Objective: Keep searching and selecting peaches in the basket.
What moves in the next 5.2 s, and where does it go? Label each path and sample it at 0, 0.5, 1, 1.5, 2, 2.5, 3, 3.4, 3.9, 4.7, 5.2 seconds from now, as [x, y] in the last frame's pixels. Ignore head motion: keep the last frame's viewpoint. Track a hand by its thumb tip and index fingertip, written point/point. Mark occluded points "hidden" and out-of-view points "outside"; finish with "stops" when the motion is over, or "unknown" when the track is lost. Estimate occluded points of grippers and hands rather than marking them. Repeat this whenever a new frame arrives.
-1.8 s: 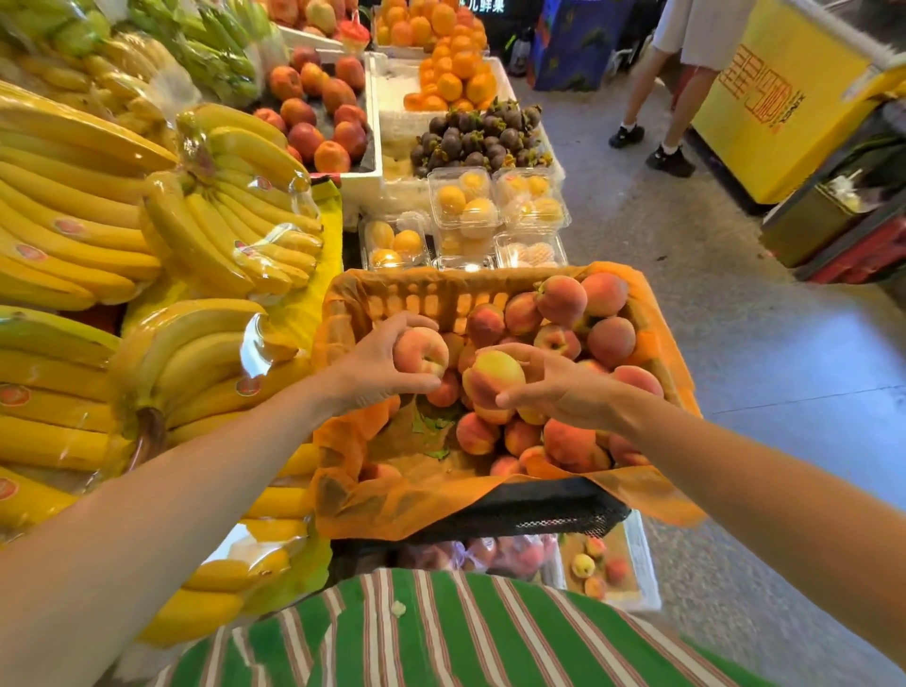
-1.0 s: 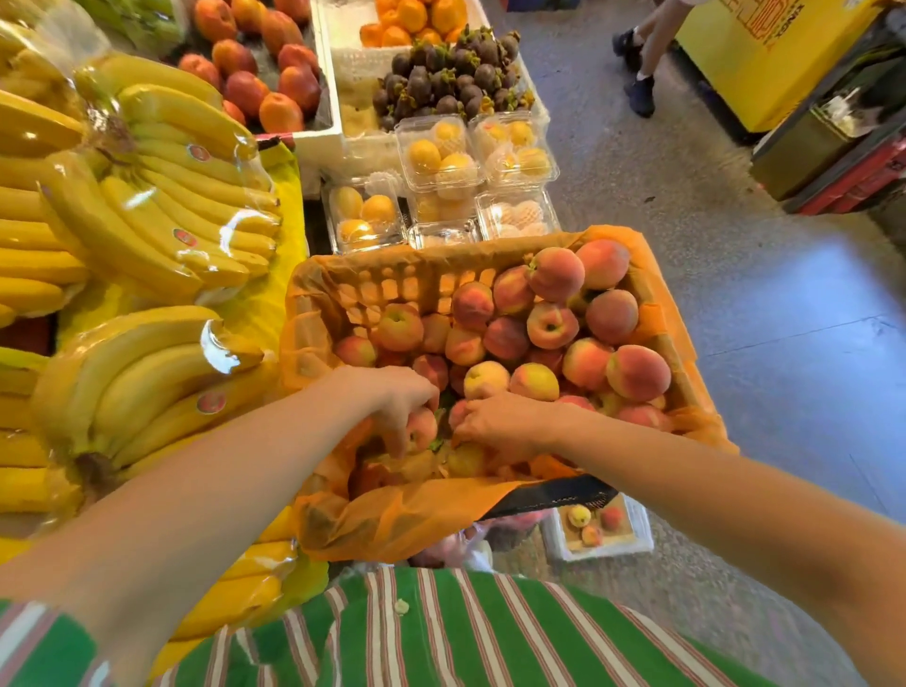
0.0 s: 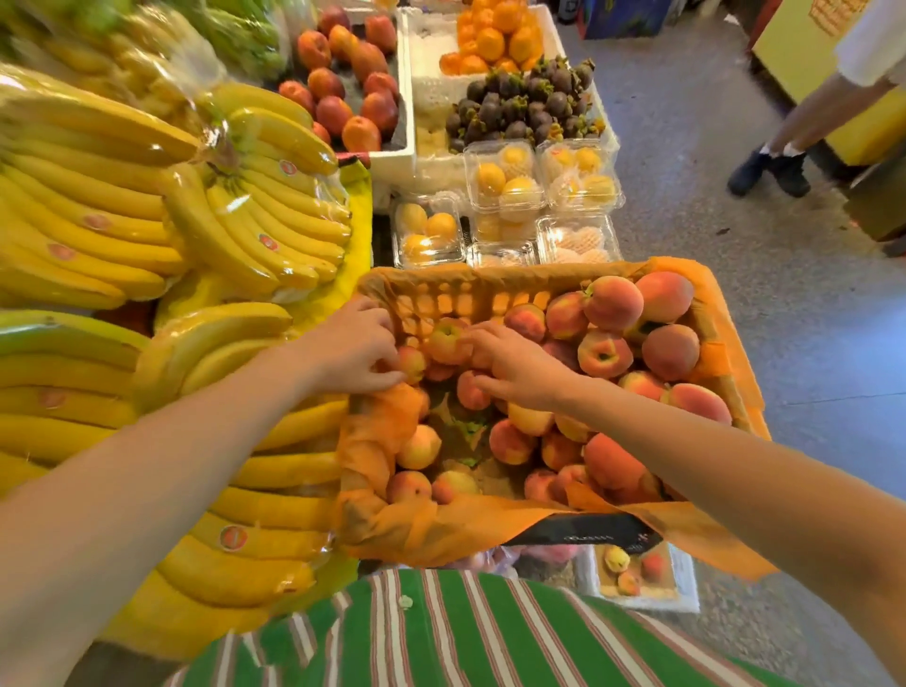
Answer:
yellow-red peach: [447, 340] [447, 348] [468, 447] [459, 446] stops
red and yellow peach: [409, 364] [409, 364] [409, 364] [408, 364] [440, 377] [496, 479] [500, 486] stops
pink and yellow peach: hidden hidden hidden hidden hidden hidden hidden hidden [430, 471] [446, 397] [458, 395]
left hand: [408, 377]/[387, 373] [383, 382]/[376, 386] [381, 378]/[376, 381] [377, 377]/[377, 384] [399, 377]/[396, 360] [385, 386]/[389, 390] [375, 383]/[384, 393] [377, 382]/[386, 391] [379, 382]/[388, 388] [453, 429]/[451, 364] [469, 430]/[462, 360]
right hand: [471, 381]/[459, 343] [450, 374]/[442, 324] [468, 453]/[446, 425] [405, 386]/[404, 341] [434, 354]/[429, 385] [506, 488]/[476, 464] [427, 495]/[399, 470] [420, 507]/[397, 474] [437, 483]/[410, 445] [454, 376]/[437, 381] [463, 408]/[449, 375]

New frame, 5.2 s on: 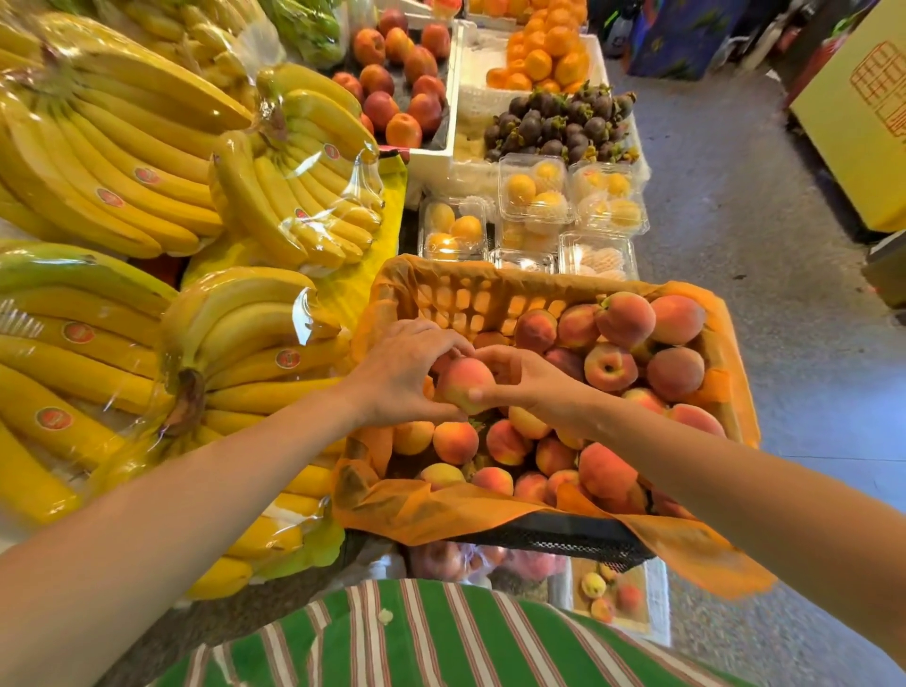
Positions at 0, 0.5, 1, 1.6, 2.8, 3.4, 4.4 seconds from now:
pink and yellow peach: [464, 384] [463, 445] [454, 440] stops
left hand: [471, 416]/[473, 350] [409, 394]/[417, 383] [390, 384]/[394, 382] [386, 381]/[384, 382] [387, 381]/[385, 381] [428, 355]/[428, 344] [464, 297]/[473, 291]
right hand: [469, 395]/[458, 364] [462, 470]/[451, 420] [425, 415]/[426, 399] [419, 405]/[421, 367] [463, 370]/[470, 334] [514, 326]/[511, 307] [517, 343]/[532, 306]

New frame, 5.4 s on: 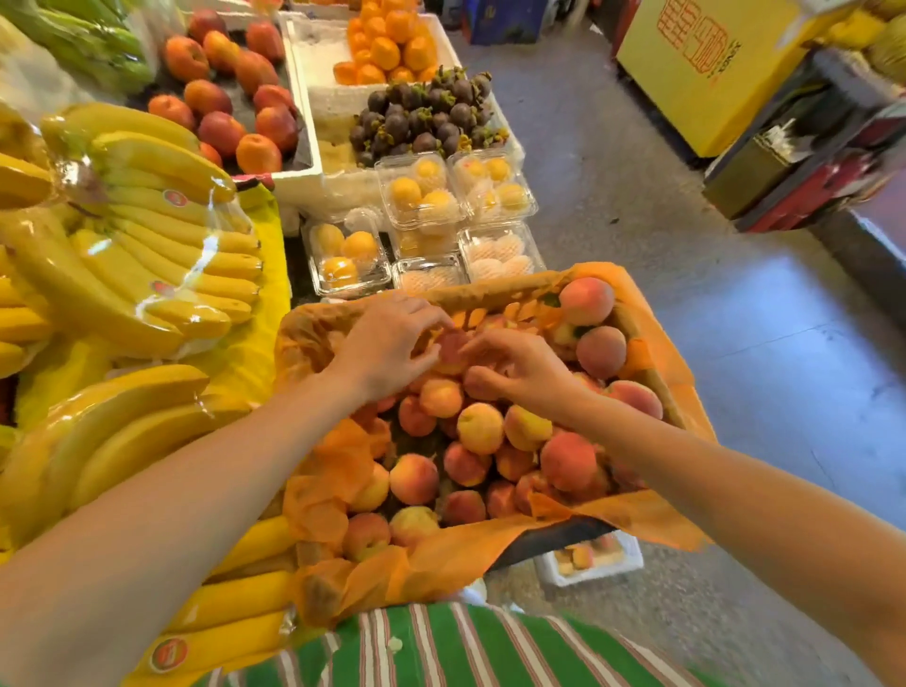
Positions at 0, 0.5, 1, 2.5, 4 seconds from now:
dimpled peach: hidden [523, 365] [528, 375] [441, 501] [441, 501]
large orange-pink peach: [586, 300] [586, 300] [586, 300] [591, 300] [383, 493]
large pink-yellow peach: [631, 402] [631, 402] [631, 402] [627, 405] [467, 463]
left hand: [437, 348]/[446, 327] [485, 363]/[509, 311] [482, 374]/[499, 327] [565, 356]/[583, 308] [377, 488]/[415, 468]
right hand: [470, 370]/[464, 354] [514, 391]/[516, 336] [513, 397]/[521, 347] [615, 430]/[618, 380] [467, 482]/[454, 429]

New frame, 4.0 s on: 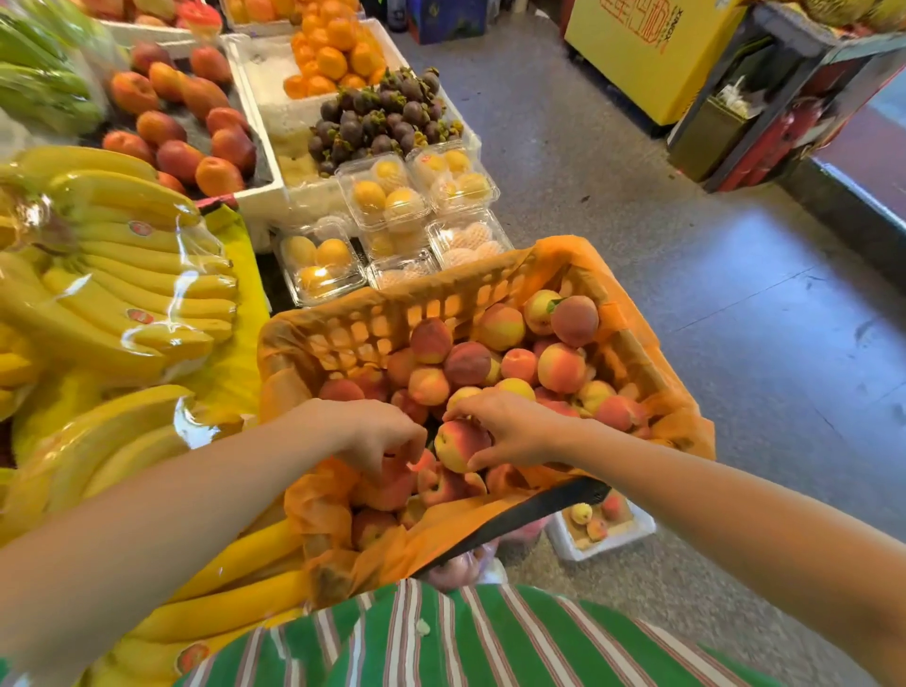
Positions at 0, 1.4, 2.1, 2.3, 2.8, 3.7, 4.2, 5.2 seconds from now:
large pink-yellow peach: [462, 443] [433, 435] stops
dusky red peach: [575, 320] [575, 318] [483, 379] [431, 412] [399, 389] hidden hidden hidden
pink-red peach: [619, 415] [614, 419] [562, 424] [503, 451] [488, 469] [485, 460] stops
orange-red and yellow peach: [561, 368] [561, 368] [561, 368] [561, 368] [561, 368] [547, 366] [503, 389] [360, 442]
large red-orange peach: [555, 427] [555, 427] [555, 427] [555, 427] [555, 427] [555, 427] [555, 427] [481, 477]
left hand: [377, 478]/[412, 456] [583, 345]/[588, 289] [487, 391]/[508, 361] [433, 428]/[454, 394] [388, 408]/[418, 373] [441, 340]/[456, 333] [511, 419]/[530, 364] [361, 448]/[371, 415]
right hand: [462, 461]/[444, 413] [614, 444]/[601, 399] [562, 441]/[549, 398] [508, 470]/[491, 425] [490, 450]/[476, 442] [538, 382]/[538, 336] [511, 373]/[517, 360] [486, 500]/[463, 446]

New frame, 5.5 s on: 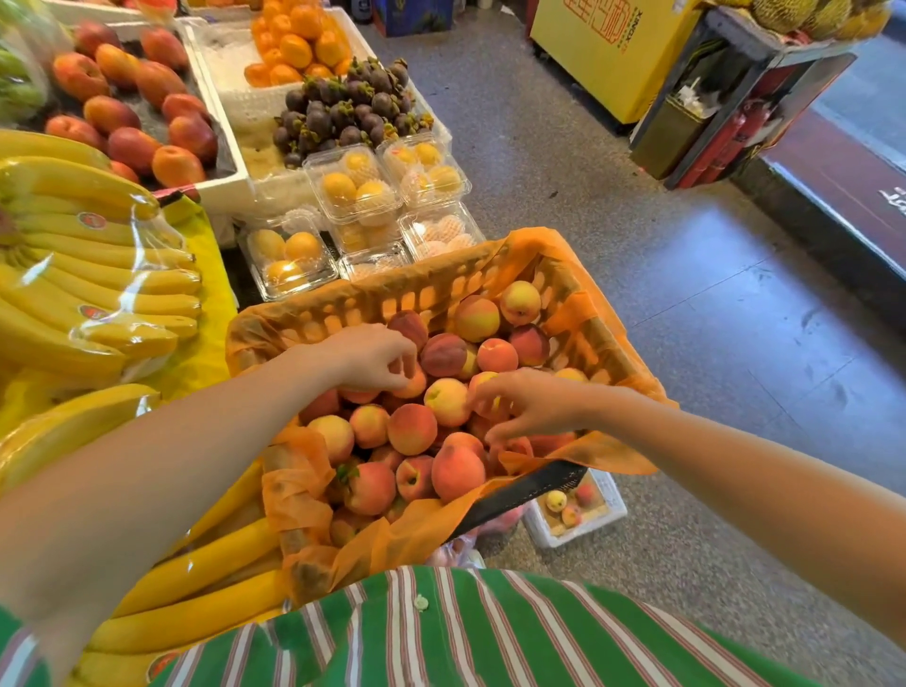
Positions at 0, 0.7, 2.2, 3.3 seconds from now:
small yellow peach: [520, 302] [525, 303] [419, 382] [432, 371]
yellow and pink peach: [569, 378] [564, 382] [523, 430] [490, 432]
left hand: [411, 381]/[409, 372] [517, 328]/[529, 276] [419, 390]/[440, 369] [445, 380]/[440, 345]
right hand: [485, 438]/[465, 405] [557, 389]/[551, 366] [520, 442]/[524, 415] [494, 430]/[497, 404]

